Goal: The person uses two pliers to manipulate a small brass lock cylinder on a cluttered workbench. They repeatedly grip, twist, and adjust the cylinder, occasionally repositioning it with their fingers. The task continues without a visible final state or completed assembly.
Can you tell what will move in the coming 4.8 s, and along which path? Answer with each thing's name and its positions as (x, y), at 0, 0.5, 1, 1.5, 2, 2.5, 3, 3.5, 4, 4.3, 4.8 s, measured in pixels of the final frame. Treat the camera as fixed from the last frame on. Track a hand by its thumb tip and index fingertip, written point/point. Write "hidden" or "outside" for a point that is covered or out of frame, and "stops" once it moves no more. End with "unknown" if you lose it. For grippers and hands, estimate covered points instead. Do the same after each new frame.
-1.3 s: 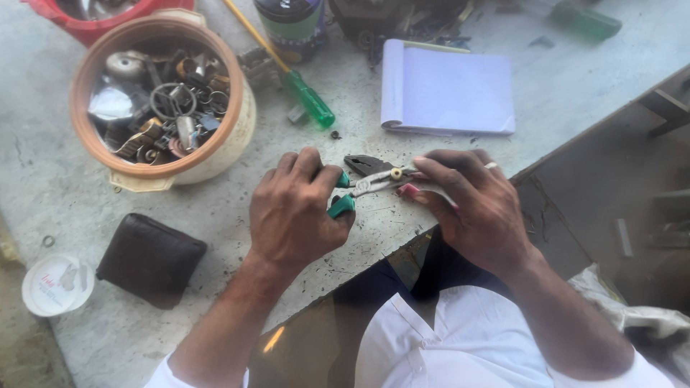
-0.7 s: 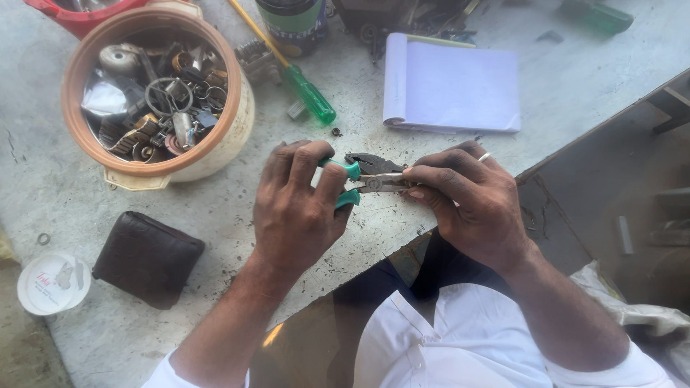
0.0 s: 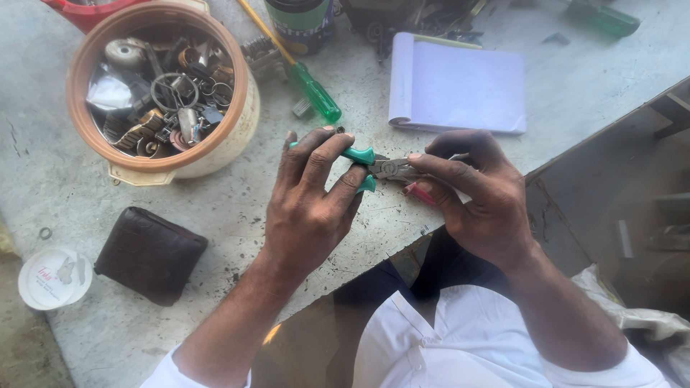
green-handled needle-nose pliers: (369, 169) (369, 167) (368, 165) (369, 167) (368, 167) (368, 174) (358, 175) (349, 171) (358, 187) stops
red-handled combination pliers: (411, 183) (411, 183) (411, 183) (411, 183) (411, 183) (411, 183) (411, 183) (438, 193) (502, 209) (453, 208) (433, 216)
small brass lock cylinder: (416, 168) (428, 164) (423, 151) (422, 151) (421, 152) (423, 156) (411, 156) (400, 150) (403, 177) (402, 177) hidden
left hand: (364, 186)/(364, 172) (369, 182)/(368, 167) (369, 185)/(365, 164) (375, 192)/(370, 170) (375, 192)/(371, 170) (370, 188)/(345, 158) (354, 186)/(346, 158) (341, 183)/(333, 156) (335, 199)/(339, 174) (334, 198)/(336, 177) (338, 195)/(335, 177)
right hand: (419, 179)/(414, 161) (434, 173)/(426, 158) (427, 179)/(435, 133) (429, 166)/(441, 139) (429, 168)/(445, 148) (431, 174)/(461, 160) (417, 176)/(444, 153) (437, 209)/(448, 181) (499, 262)/(489, 205) (460, 239)/(461, 181) (442, 235)/(434, 186)

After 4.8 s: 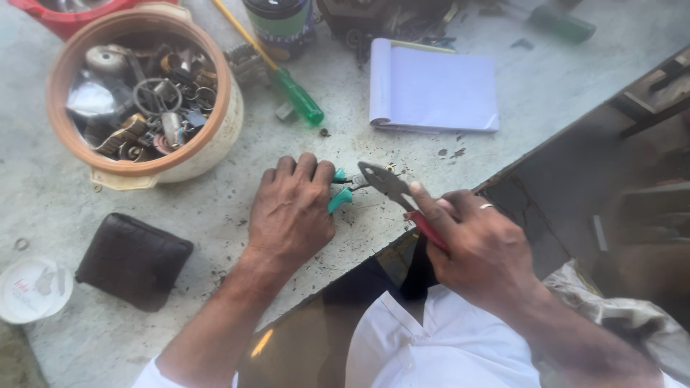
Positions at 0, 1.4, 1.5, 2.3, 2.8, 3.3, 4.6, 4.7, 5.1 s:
green-handled needle-nose pliers: (345, 185) (344, 172) (342, 174) (330, 166) (312, 155) (314, 151) (477, 88) (445, 134) (405, 217)
red-handled combination pliers: (415, 210) (418, 186) (407, 188) stops
small brass lock cylinder: hidden (392, 144) (388, 145) (366, 167) (350, 182) (350, 182) (351, 184) (346, 179) (338, 179)
left hand: (324, 194)/(320, 178) (324, 198)/(325, 167) (323, 199)/(329, 175) (334, 184)/(343, 172) (350, 191)/(340, 165) (349, 186)/(340, 175) (344, 186)/(328, 170) (339, 178)/(323, 165) (329, 178)/(329, 162)
right hand: (425, 229)/(415, 182) (427, 229)/(421, 168) (423, 228)/(408, 170) (410, 169)/(407, 135) (356, 194)/(354, 176) (350, 194)/(352, 177) (492, 77)/(468, 56) (454, 137)/(439, 92) (399, 247)/(378, 247)

